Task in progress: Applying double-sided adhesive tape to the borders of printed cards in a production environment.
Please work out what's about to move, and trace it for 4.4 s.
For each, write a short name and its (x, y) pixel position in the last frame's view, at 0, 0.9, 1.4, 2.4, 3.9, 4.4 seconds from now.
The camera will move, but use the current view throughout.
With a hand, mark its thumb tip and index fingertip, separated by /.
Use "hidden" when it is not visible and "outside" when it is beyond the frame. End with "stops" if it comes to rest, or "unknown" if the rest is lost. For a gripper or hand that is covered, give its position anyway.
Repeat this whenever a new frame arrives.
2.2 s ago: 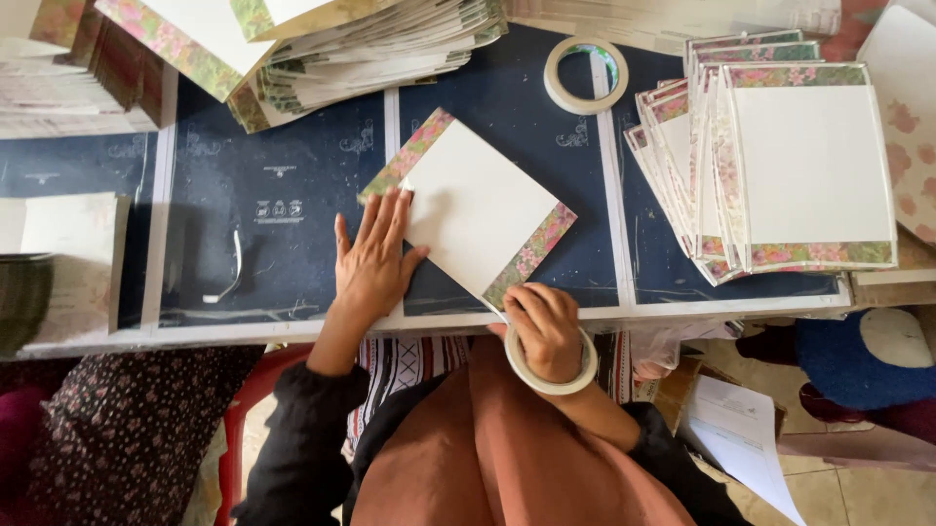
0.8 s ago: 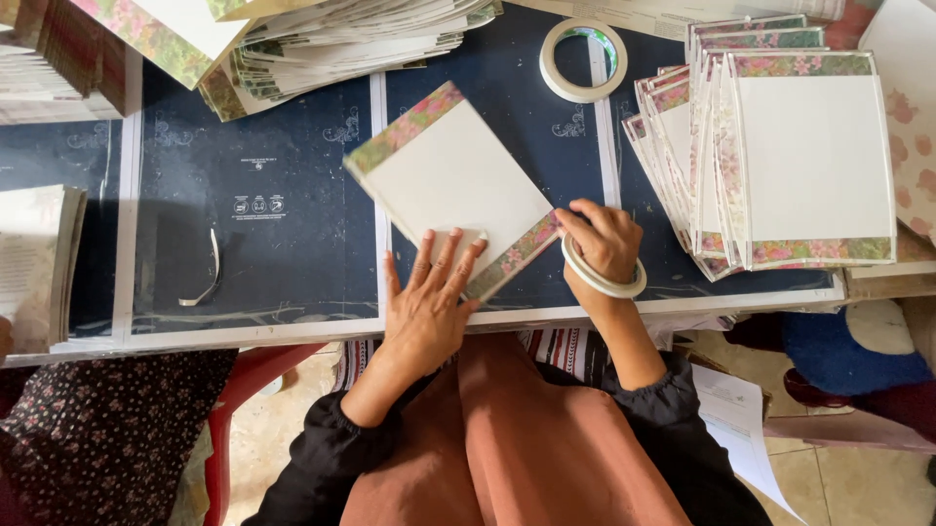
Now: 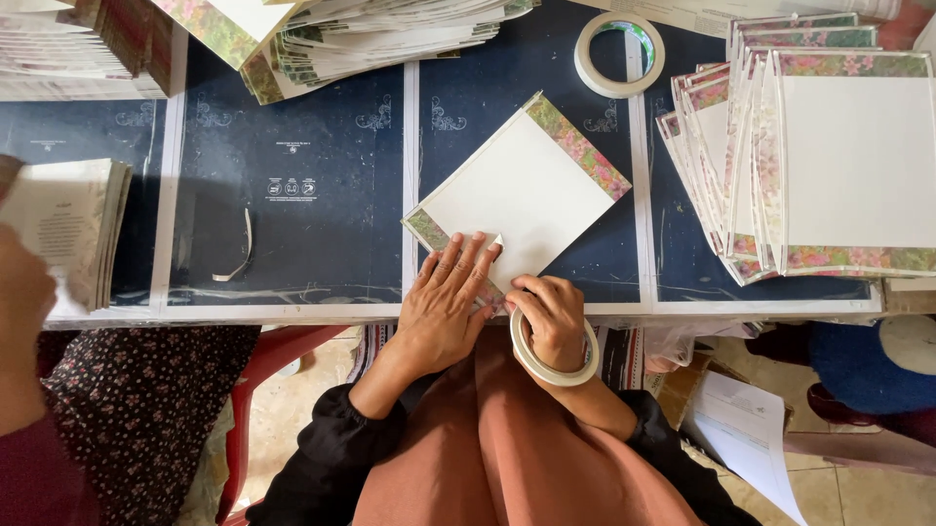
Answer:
white double-sided tape roll: (554, 348) (652, 230) (532, 358) (574, 317) (630, 246) (625, 377)
floral-bordered folded card: (516, 203) (512, 203) (470, 200) (468, 204) (461, 205) (481, 215)
left hand: (492, 312)/(494, 247) (500, 308)/(497, 246) (447, 261)/(457, 208) (495, 303)/(488, 243) (513, 288)/(534, 203) (472, 261)/(447, 166)
right hand: (507, 300)/(508, 301) (612, 193)/(611, 192) (476, 329)/(497, 307) (523, 284)/(520, 280) (569, 227)/(611, 187) (566, 332)/(600, 299)

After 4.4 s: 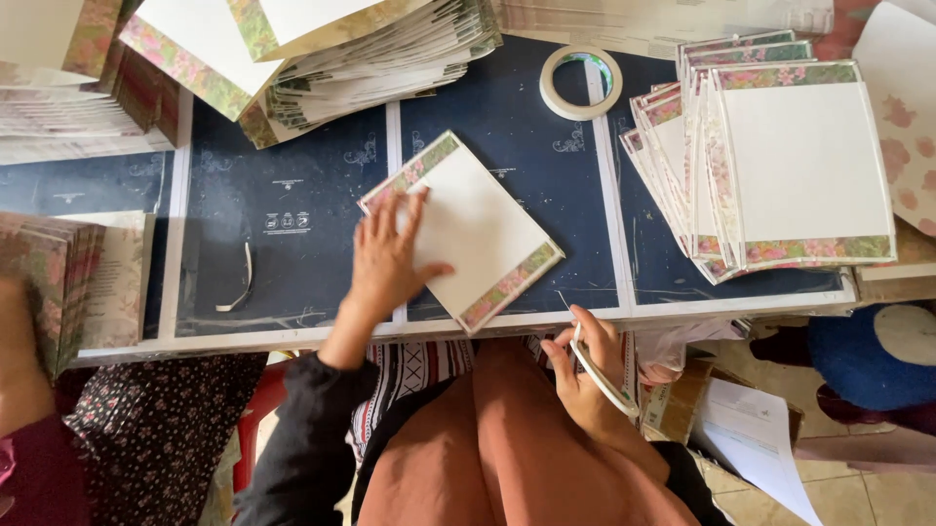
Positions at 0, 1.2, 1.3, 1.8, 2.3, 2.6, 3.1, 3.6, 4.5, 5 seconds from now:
white double-sided tape roll: (603, 374) (690, 381) (790, 404) (895, 340) (776, 381) (641, 360) outside outside (813, 349) (731, 339)
floral-bordered folded card: (461, 232) (568, 274) (669, 240) (891, 165) (891, 165) (891, 165) (891, 165) (891, 165) (891, 165) (609, 191)
floral-bordered folded card: (322, 20) (322, 20) (322, 20) outside (470, 132) (479, 234) (495, 220) (491, 217) (491, 219) (495, 225)
left hand: (455, 275)/(425, 189) (483, 253)/(451, 192) (461, 214)/(411, 155) (339, 27)/outside (461, 199)/(501, 163) (519, 295)/(527, 254) (469, 269)/(448, 216) (466, 269)/(446, 218) (476, 275)/(450, 214) (477, 275)/(452, 221)
right hand: (545, 336)/(574, 302) (624, 342)/(653, 319) (711, 344)/(770, 335) (848, 250)/(935, 242) (724, 302)/(781, 280) (573, 305)/(581, 279) (875, 275)/outside outside (710, 307)/(739, 245) (684, 273)/(677, 252)

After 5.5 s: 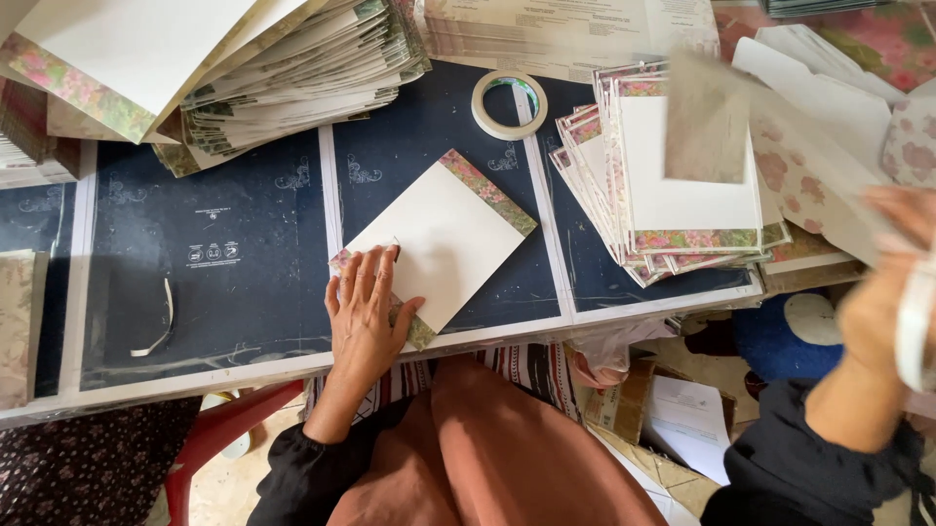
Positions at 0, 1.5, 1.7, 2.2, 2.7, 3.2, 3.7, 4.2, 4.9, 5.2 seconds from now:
white double-sided tape roll: (918, 321) (499, 353) (506, 382) (570, 266) (555, 286) (492, 365) (486, 352) (539, 283) (526, 340) (488, 374)
floral-bordered folded card: (768, 139) (715, 154) stops
floral-bordered folded card: (433, 247) (438, 238) (438, 236) (417, 241) (417, 227) (406, 230) (407, 230) (403, 233) (434, 215) (462, 244)
left hand: (417, 298)/(393, 249) (442, 340)/(410, 249) (441, 338)/(411, 252) (406, 346)/(384, 248) (374, 306)/(346, 229) (423, 321)/(434, 273) (433, 328)/(426, 268) (438, 339)/(417, 259) (419, 326)/(400, 260) (422, 324)/(409, 253)
right hand: (911, 238)/(870, 203) (446, 325)/(441, 327) (443, 342)/(449, 309) (521, 247)/(521, 246) (518, 251)/(511, 232) (435, 333)/(436, 321) (436, 315)/(437, 315) (506, 255)/(500, 241) (473, 314)/(474, 300) (428, 346)/(434, 336)

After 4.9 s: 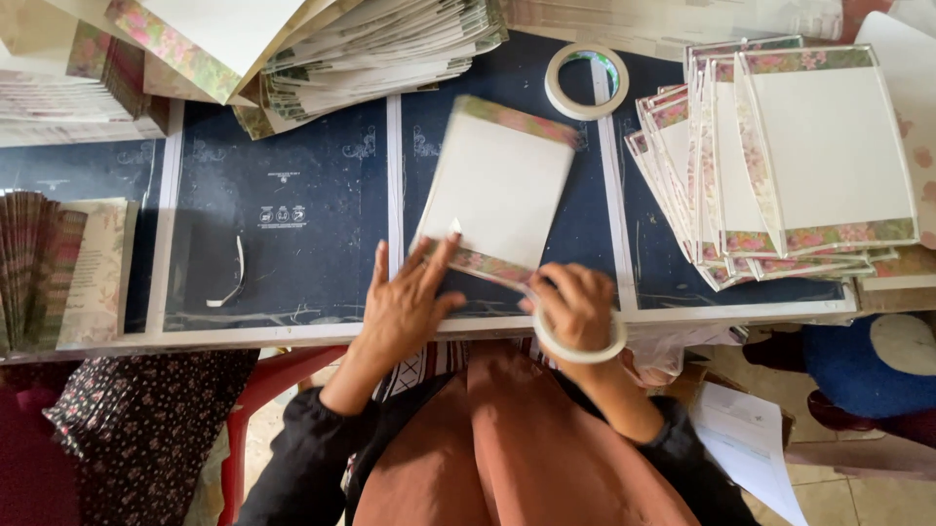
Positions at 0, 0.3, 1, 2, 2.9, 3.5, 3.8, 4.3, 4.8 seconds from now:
white double-sided tape roll: (579, 330) (538, 361) (575, 319) (526, 363) (601, 262) (619, 255) (634, 306) (661, 292) (681, 274)
floral-bordered folded card: (496, 193) (521, 225) (519, 225) (461, 212) (456, 213) (457, 209) (460, 204) (508, 222) (528, 203)
left hand: (471, 305)/(457, 236) (472, 303)/(466, 230) (478, 313)/(467, 237) (474, 296)/(497, 251) (488, 313)/(477, 241) (525, 264)/(549, 231) (563, 307)/(558, 227) (386, 270)/(346, 200) (429, 229)/(426, 185)
right hand: (525, 298)/(528, 284) (478, 326)/(486, 317) (533, 281)/(529, 285) (484, 322)/(492, 317) (561, 230)/(557, 233) (581, 219)/(582, 215) (592, 253)/(593, 248) (614, 276)/(659, 218) (625, 249)/(668, 200)

